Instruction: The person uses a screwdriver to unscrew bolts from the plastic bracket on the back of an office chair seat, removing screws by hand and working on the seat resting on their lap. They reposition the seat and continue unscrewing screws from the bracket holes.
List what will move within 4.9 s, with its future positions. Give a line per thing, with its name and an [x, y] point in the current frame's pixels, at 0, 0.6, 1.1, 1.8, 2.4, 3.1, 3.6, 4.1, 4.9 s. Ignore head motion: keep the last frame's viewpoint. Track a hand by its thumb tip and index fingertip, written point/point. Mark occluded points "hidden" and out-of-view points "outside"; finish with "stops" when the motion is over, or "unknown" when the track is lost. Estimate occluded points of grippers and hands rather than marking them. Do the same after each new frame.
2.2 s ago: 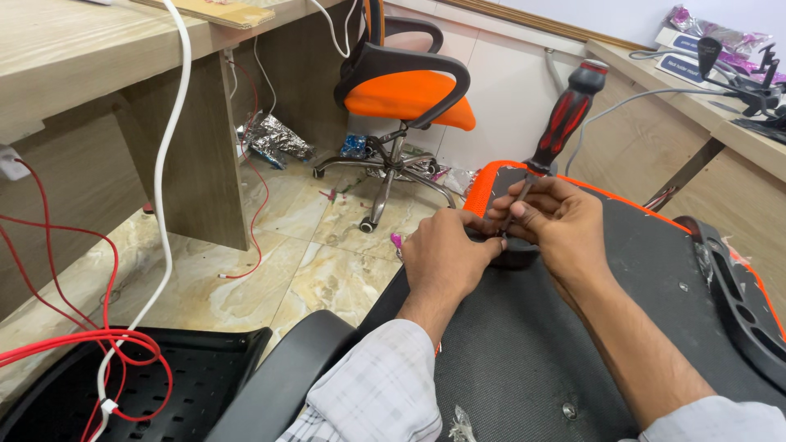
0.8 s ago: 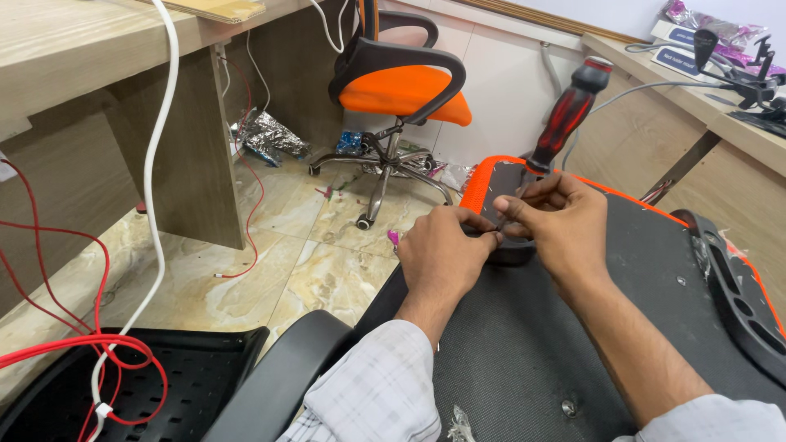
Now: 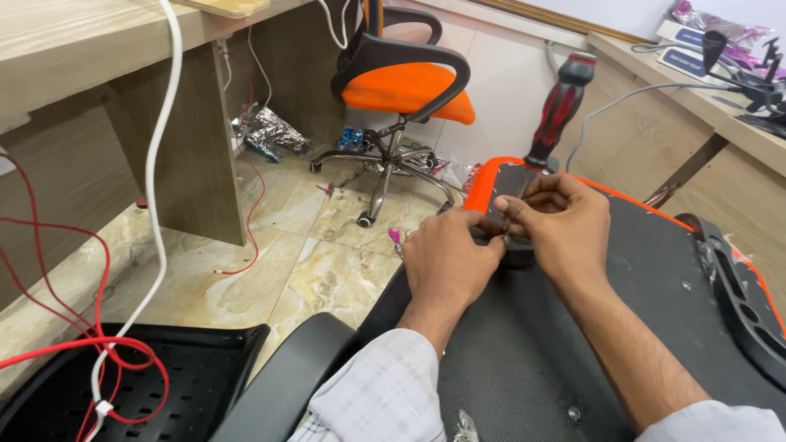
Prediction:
red and black screwdriver: [545, 138] [543, 139] [550, 138] [564, 157] [559, 156] [549, 147] [555, 148] [550, 141] [565, 149]
left hand: [503, 240]/[491, 233] [497, 240]/[472, 216] [501, 234]/[485, 231] [501, 234]/[490, 235] stops
right hand: [508, 198]/[521, 195] [511, 193]/[508, 188] [506, 192]/[516, 184] [602, 134]/[591, 89] [594, 129]/[573, 100] [539, 150]/[548, 120] [534, 158]/[535, 140] [532, 165]/[535, 134] [536, 166]/[555, 149]

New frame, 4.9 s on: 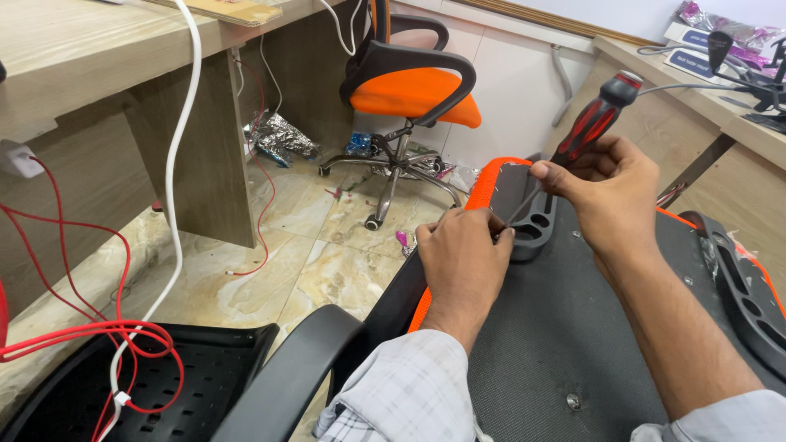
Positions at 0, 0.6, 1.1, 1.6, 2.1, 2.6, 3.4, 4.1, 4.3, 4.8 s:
red and black screwdriver: [571, 147] [566, 146] [560, 145] [560, 145] [557, 142] [566, 147] [551, 143] [564, 145] [572, 146] [550, 142]
right hand: [543, 164]/[561, 147] [539, 168]/[547, 149] [533, 166]/[537, 144] [534, 170]/[539, 141] [533, 168]/[550, 141] [528, 164]/[554, 144] [541, 166]/[527, 136] [539, 168]/[568, 128] [532, 165]/[569, 128] [539, 165]/[553, 142]

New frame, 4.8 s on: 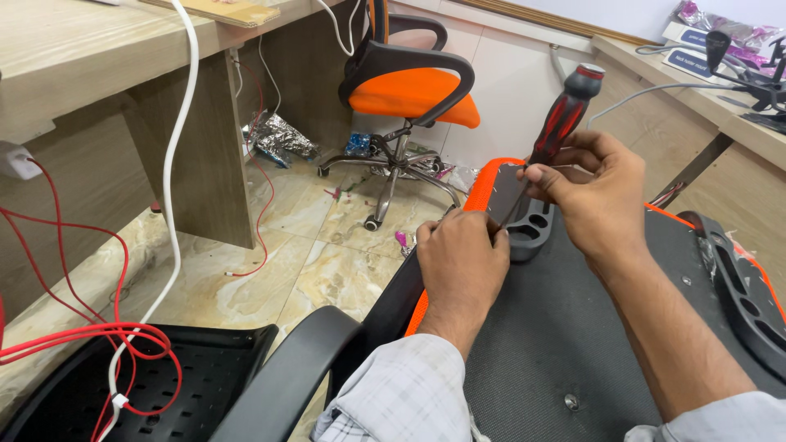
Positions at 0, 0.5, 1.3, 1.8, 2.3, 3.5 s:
red and black screwdriver: [549, 142] [556, 145] [543, 140] [552, 144] [549, 143] [547, 162]
right hand: [537, 166]/[552, 143] [540, 170]/[539, 148] [543, 172]/[529, 145] [544, 177]/[541, 151] [540, 178]/[547, 148] [544, 176]/[543, 139]

